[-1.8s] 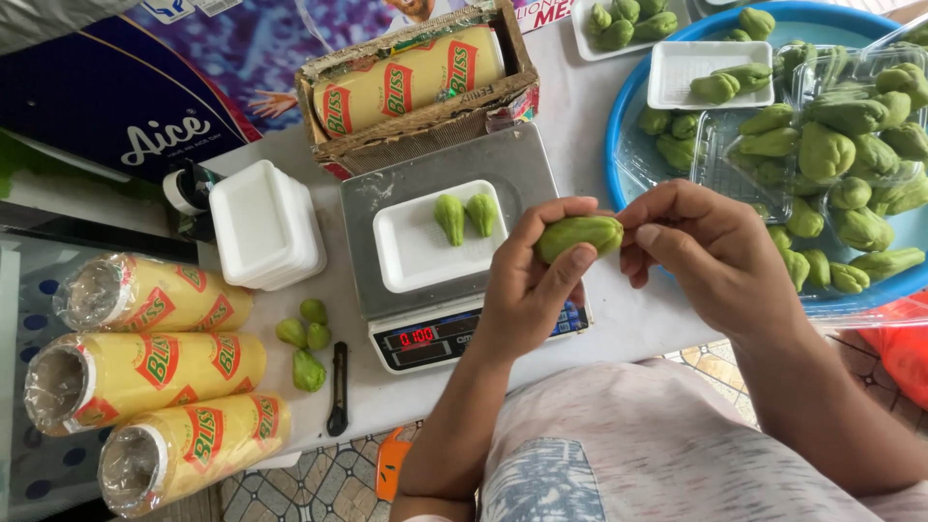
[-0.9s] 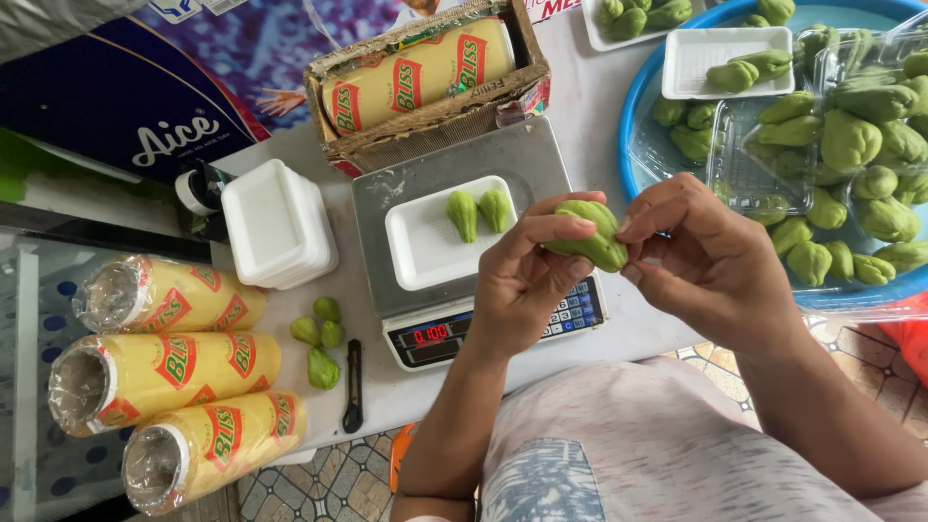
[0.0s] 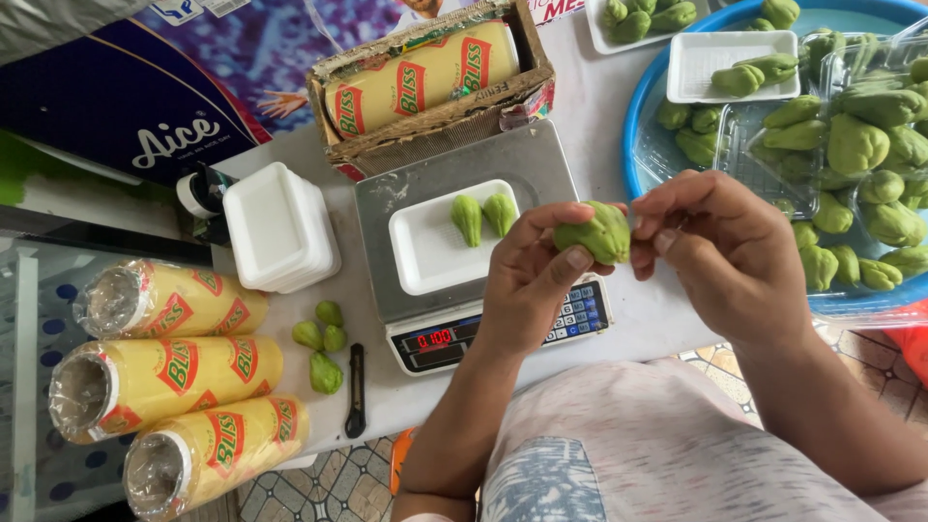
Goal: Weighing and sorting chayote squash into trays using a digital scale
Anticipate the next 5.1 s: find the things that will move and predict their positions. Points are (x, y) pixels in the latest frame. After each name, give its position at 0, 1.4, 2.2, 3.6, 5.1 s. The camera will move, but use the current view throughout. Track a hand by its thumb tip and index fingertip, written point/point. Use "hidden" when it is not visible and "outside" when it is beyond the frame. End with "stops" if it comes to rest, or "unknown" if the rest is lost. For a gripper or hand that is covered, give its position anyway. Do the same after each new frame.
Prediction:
ridged green chayote: (594, 233) (470, 235) (490, 240) (497, 247) (494, 250)
left hand: (583, 256)/(587, 218) (471, 252)/(458, 228) (483, 249)/(481, 227) (493, 264)/(482, 243) (501, 265)/(484, 236)
right hand: (662, 230)/(642, 216) (662, 227)/(650, 233) (643, 234)/(636, 238) (519, 255)/(498, 221) (524, 224)/(517, 216)

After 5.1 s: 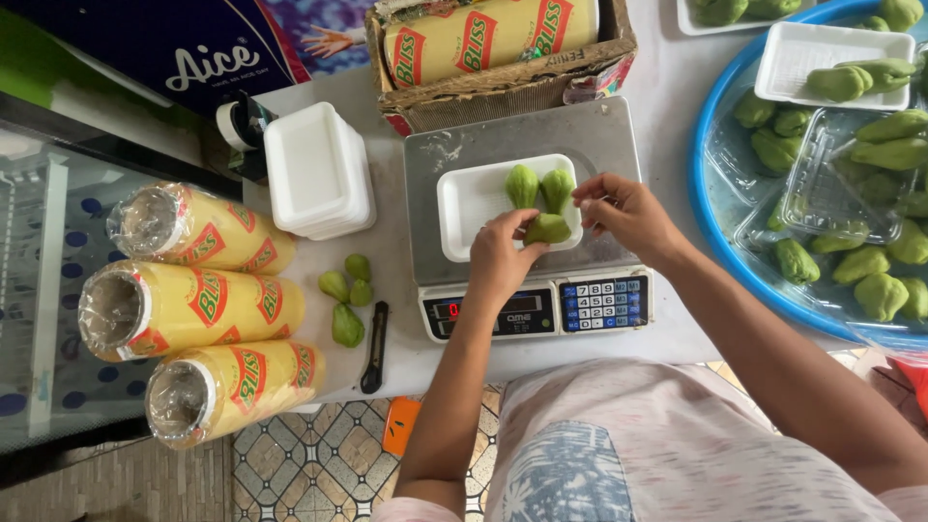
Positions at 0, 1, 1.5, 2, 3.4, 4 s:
left hand: (550, 246)/(537, 214) (547, 239)/(535, 217) (545, 241)/(534, 219) (528, 216)/(532, 213) (792, 284)/(789, 280) (873, 290)/(874, 284)
right hand: (583, 207)/(576, 198) (546, 191)/(563, 170) (572, 168)/(577, 157) (681, 245)/(665, 259) outside outside

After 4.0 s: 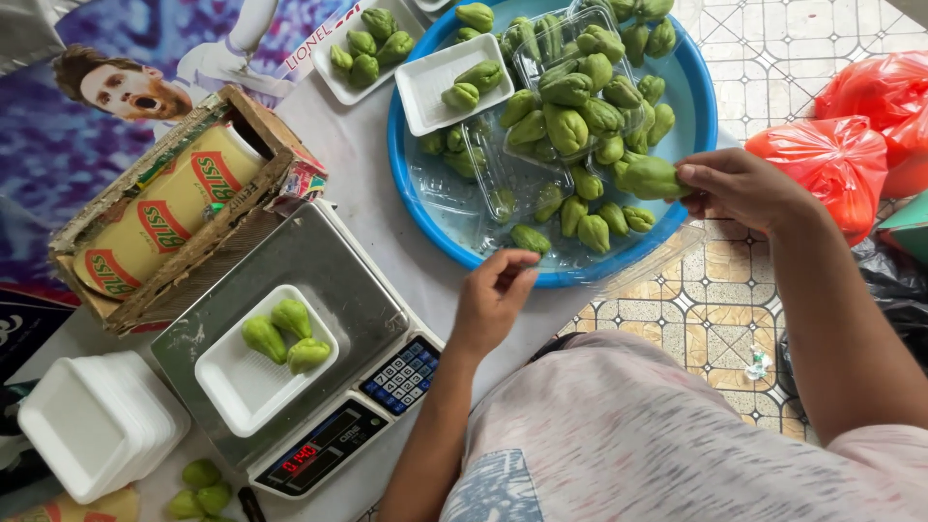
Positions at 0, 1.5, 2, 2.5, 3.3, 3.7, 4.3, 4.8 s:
long green chayote: (651, 178) (527, 267) (485, 264) (475, 283) (492, 280) (488, 270) (508, 296) (401, 358)
small plump green chayote: (593, 232) (596, 220) (567, 249) (552, 252) (567, 259) (576, 236) (570, 235) (455, 301)
left hand: (534, 273)/(539, 262) (513, 274)/(528, 235) (512, 285)/(490, 228) (506, 299)/(479, 246) (516, 300)/(491, 239) (496, 293)/(490, 234) (489, 311)/(524, 271) (396, 349)/(427, 308)
right hand: (681, 173)/(668, 191) (588, 234)/(598, 204) (558, 262)/(545, 237) (528, 276)/(524, 242) (548, 248)/(532, 246) (542, 234)/(528, 221) (548, 202)/(535, 207) (479, 269)/(435, 248)

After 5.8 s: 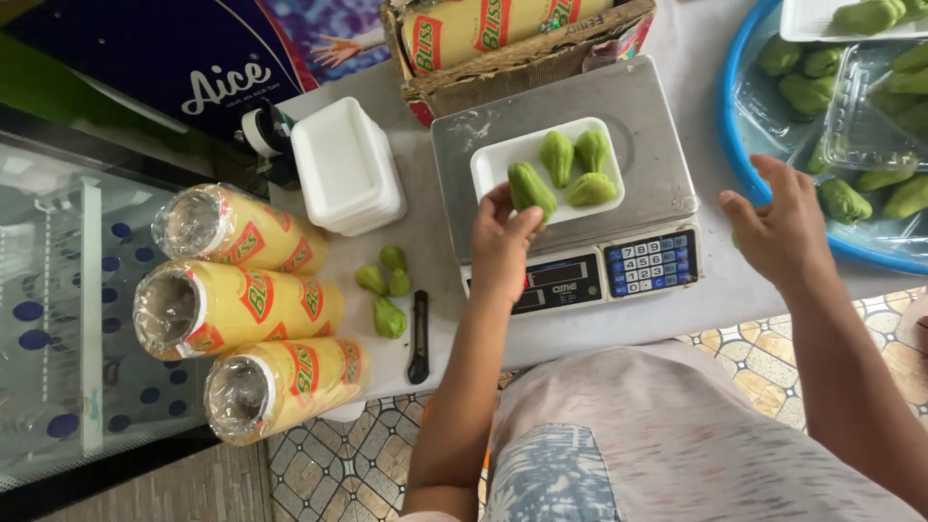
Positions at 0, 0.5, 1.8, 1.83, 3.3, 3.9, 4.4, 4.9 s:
long green chayote: (531, 190) (527, 165) stops
small plump green chayote: (719, 210) (657, 218) (656, 226) (658, 230) (505, 197) (495, 174) stops
left hand: (534, 213)/(519, 188) (539, 173)/(513, 170) (533, 183)/(523, 194) (549, 196)/(537, 207) (509, 218)/(499, 192) (498, 196)/(498, 179) stops
right hand: (731, 194)/(755, 160) (625, 213)/(637, 176) (645, 181)/(635, 181) (650, 184)/(637, 185) (682, 250)/(665, 255) stops

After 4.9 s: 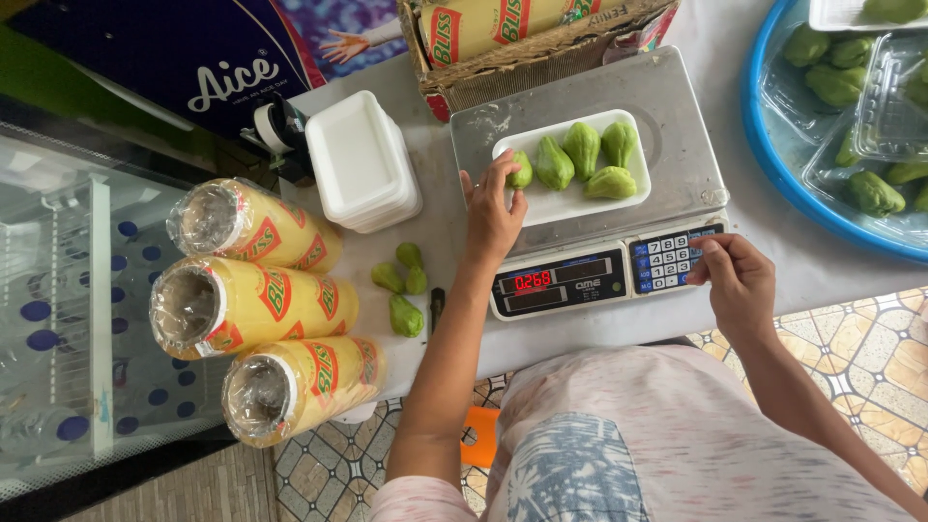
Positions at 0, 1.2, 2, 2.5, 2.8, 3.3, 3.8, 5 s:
long green chayote: (552, 164) (552, 164) (552, 164) (556, 164) (552, 162) (528, 160) stops
small plump green chayote: (518, 171) (516, 170) (536, 182) (612, 183) (614, 175) (579, 173) (553, 191) hidden
pear-shaped green chayote: (581, 149) (581, 149) (581, 149) (581, 149) (581, 149) (581, 149) (581, 149) (561, 148)
left hand: (516, 196)/(519, 172) (468, 175)/(460, 154) (541, 208)/(533, 162) (575, 189)/(550, 139) (560, 182)/(549, 136) (536, 186)/(526, 140) (532, 189)/(523, 153) (530, 193)/(518, 157)
right hand: (711, 241)/(692, 246) (703, 236)/(689, 240) (590, 203)/(591, 169) (614, 197)/(618, 167) (614, 204)/(633, 155) (575, 200)/(581, 155) (559, 207)/(553, 177) (547, 160)/(547, 132)

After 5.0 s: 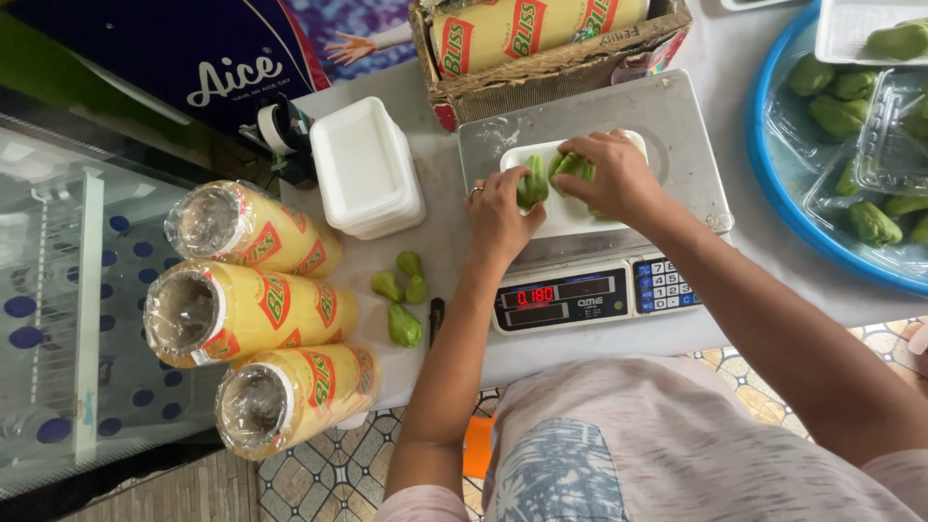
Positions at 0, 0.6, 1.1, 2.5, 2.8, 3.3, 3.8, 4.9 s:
pear-shaped green chayote: (571, 167) (589, 158) (582, 159) (575, 173) stops
left hand: (537, 209)/(527, 173) (528, 217)/(529, 174) (526, 214)/(526, 173) (570, 189)/(562, 160) (566, 192)/(559, 161) (551, 165)/(540, 137) (371, 219)/(361, 260) (398, 226)/(385, 264)
right hand: (557, 178)/(558, 150) (563, 231)/(546, 196) (567, 177)/(604, 148) (606, 161)/(623, 144) (608, 164)/(619, 145) (615, 152)/(630, 129) (764, 145)/(753, 152) (623, 175)/(618, 141)

